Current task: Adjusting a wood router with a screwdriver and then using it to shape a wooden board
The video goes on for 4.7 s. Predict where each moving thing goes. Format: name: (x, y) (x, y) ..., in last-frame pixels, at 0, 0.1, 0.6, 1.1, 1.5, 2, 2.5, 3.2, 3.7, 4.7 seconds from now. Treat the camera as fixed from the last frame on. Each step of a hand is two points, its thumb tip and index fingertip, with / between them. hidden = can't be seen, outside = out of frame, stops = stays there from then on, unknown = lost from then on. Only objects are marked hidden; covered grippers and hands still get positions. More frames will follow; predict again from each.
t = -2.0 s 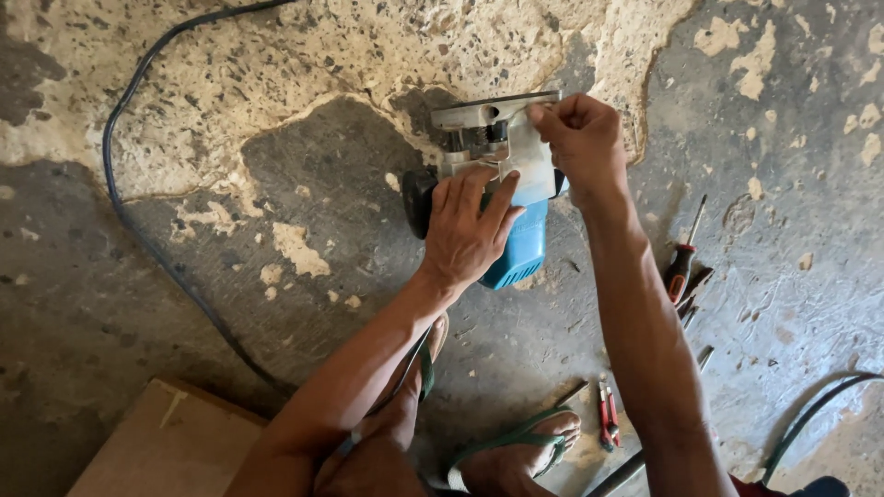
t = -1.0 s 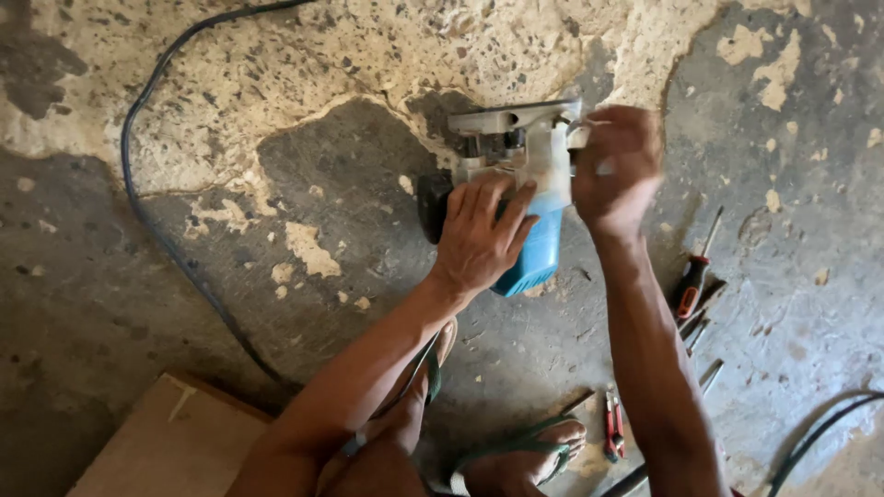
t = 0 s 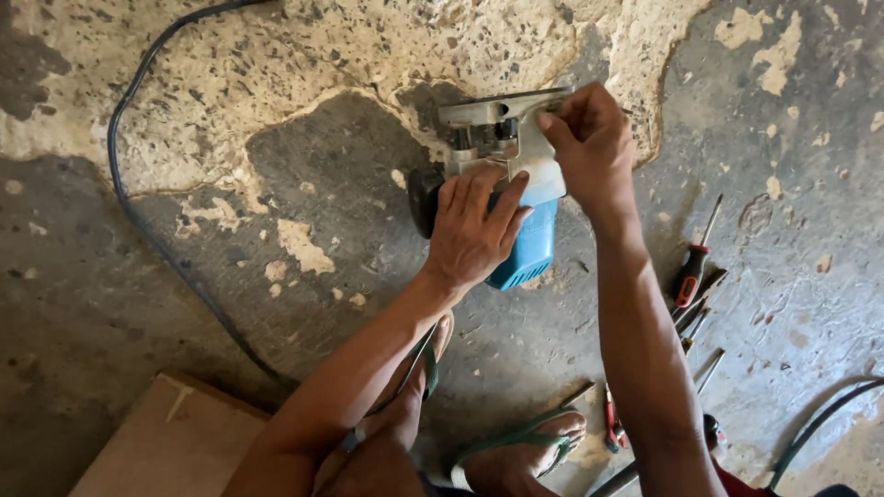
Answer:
right hand: (543, 119)/(560, 120) (555, 108)/(560, 119) (574, 96)/(568, 125) (556, 108)/(569, 136) (552, 108)/(557, 136) (571, 97)/(558, 133) (565, 101)/(550, 129) (561, 128)/(540, 139) (557, 129)/(544, 138) (550, 101)/(583, 107)

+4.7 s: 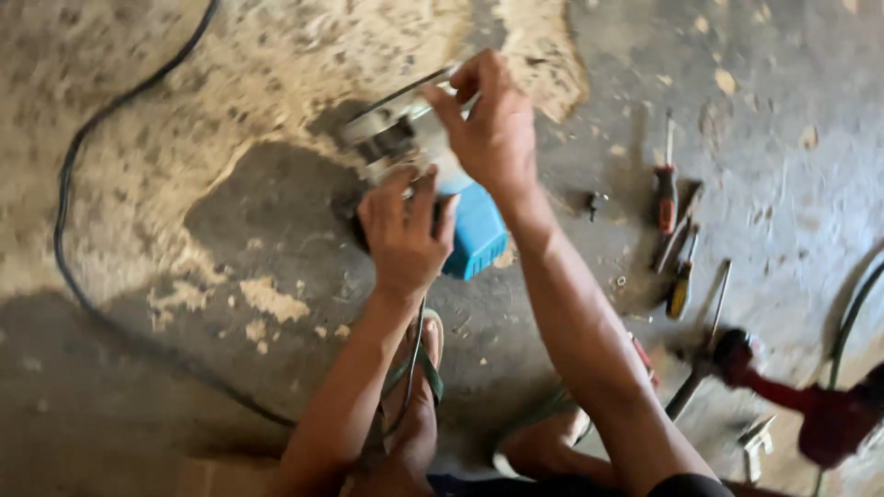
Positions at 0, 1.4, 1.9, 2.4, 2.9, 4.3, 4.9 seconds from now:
left hand: (451, 193)/(433, 168) (452, 192)/(437, 168) (451, 194)/(436, 170) (459, 197)/(440, 171) (479, 205)/(451, 180) stops
right hand: (429, 90)/(463, 84) (434, 97)/(454, 111) (439, 100)/(456, 117) (437, 105)/(447, 104) (456, 95)/(452, 108) (422, 101)/(436, 91) (426, 109)/(445, 99)

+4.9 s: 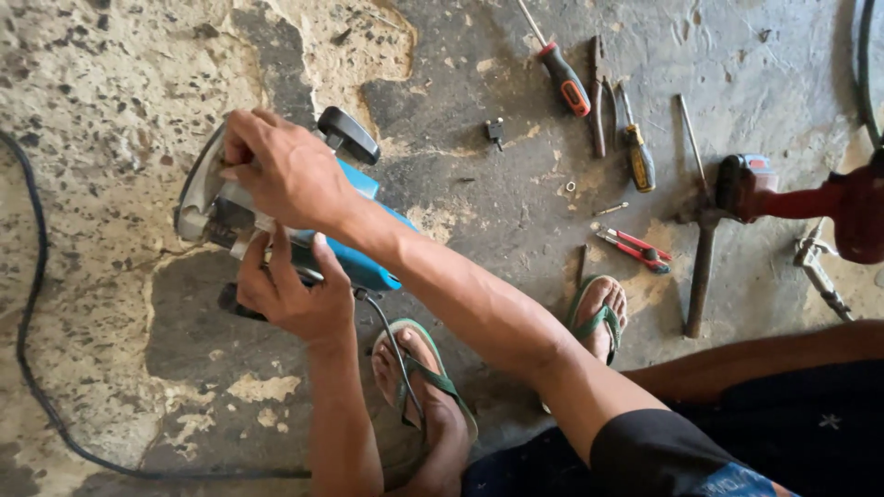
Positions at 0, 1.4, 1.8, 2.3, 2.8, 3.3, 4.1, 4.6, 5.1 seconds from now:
small metal bolt: hidden hidden hidden hidden (266, 161) (458, 181) hidden hidden hidden
left hand: (320, 230)/(280, 225) (306, 234)/(278, 228) (310, 235)/(275, 227) (307, 234)/(271, 224) (304, 236)/(264, 226) (313, 236)/(274, 226) (376, 256)/(359, 241) unknown
right hand: (227, 175)/(235, 156) (223, 169)/(226, 154) (207, 164)/(237, 162) (212, 173)/(229, 169) (272, 163)/(278, 147) (467, 176)/(470, 172) (470, 192)/(466, 193) unknown

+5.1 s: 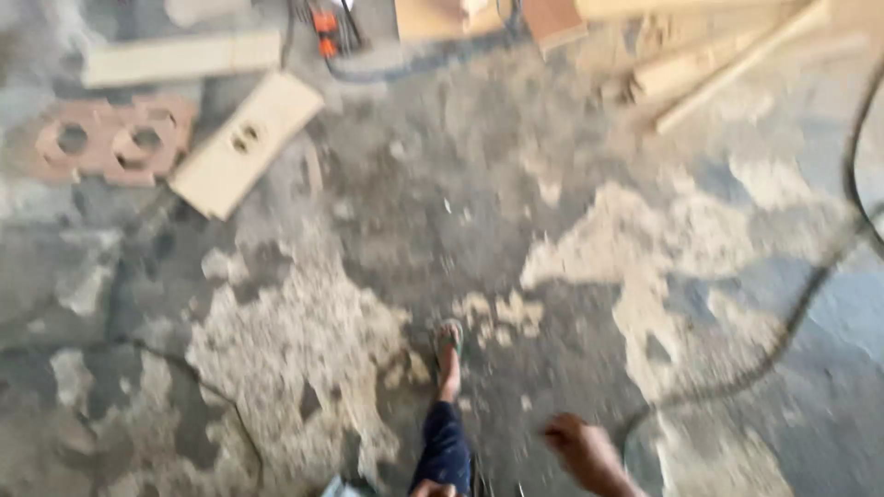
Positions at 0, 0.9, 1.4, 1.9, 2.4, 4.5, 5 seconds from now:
left hand: (492, 493)/(486, 485) (513, 52)/(514, 57) outside outside outside unknown
right hand: (548, 442)/(546, 435) (785, 47)/(781, 47) unknown

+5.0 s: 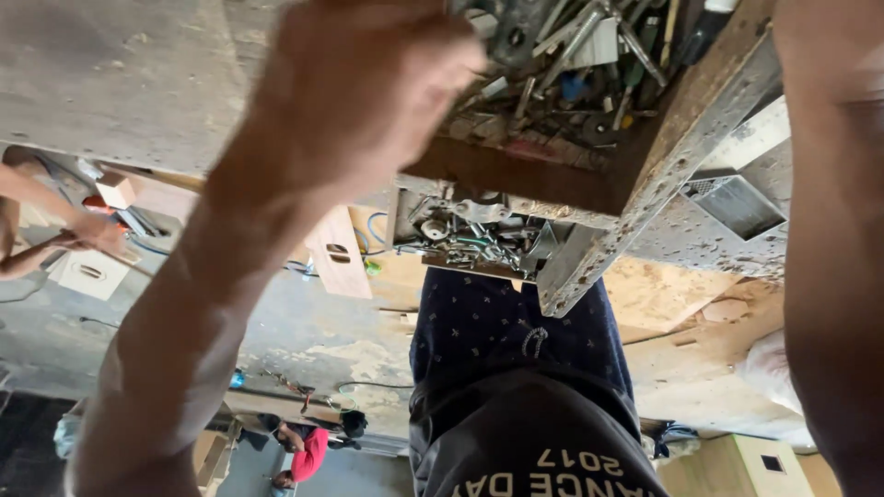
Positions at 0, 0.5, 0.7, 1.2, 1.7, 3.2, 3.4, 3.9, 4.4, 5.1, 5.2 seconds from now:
small metal washer: hidden hidden hidden hidden hidden (553, 54) (565, 64) (584, 93) (538, 20) outside outside
left hand: (457, 56)/(458, 81) (443, 117)/(457, 112) (462, 113)/(468, 114) (496, 128)/(492, 96) (564, 136)/(562, 136) (544, 60)/(542, 61) (554, 72)/(552, 76) (582, 105)/(579, 85) (544, 47)/(540, 8) outside outside

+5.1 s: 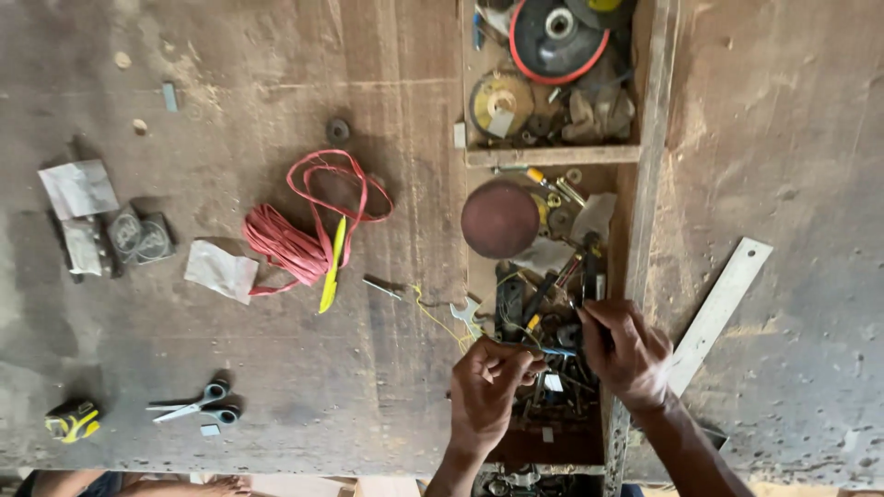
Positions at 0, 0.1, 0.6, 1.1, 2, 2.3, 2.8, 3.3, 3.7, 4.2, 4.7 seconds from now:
small metal bolt: (576, 308) (574, 306) (576, 305) hidden hidden outside outside outside outside outside hidden
small metal washer: (536, 356) (533, 353) (517, 336) hidden hidden outside outside outside outside outside hidden
left hand: (532, 359)/(523, 364) (541, 358)/(531, 360) (515, 351)/(517, 320) outside/(502, 473) outside outside outside outside outside outside outside
right hand: (588, 306)/(593, 303) (587, 307)/(593, 302) (585, 312)/(586, 305) (585, 290)/(591, 289) outside outside outside outside outside outside outside

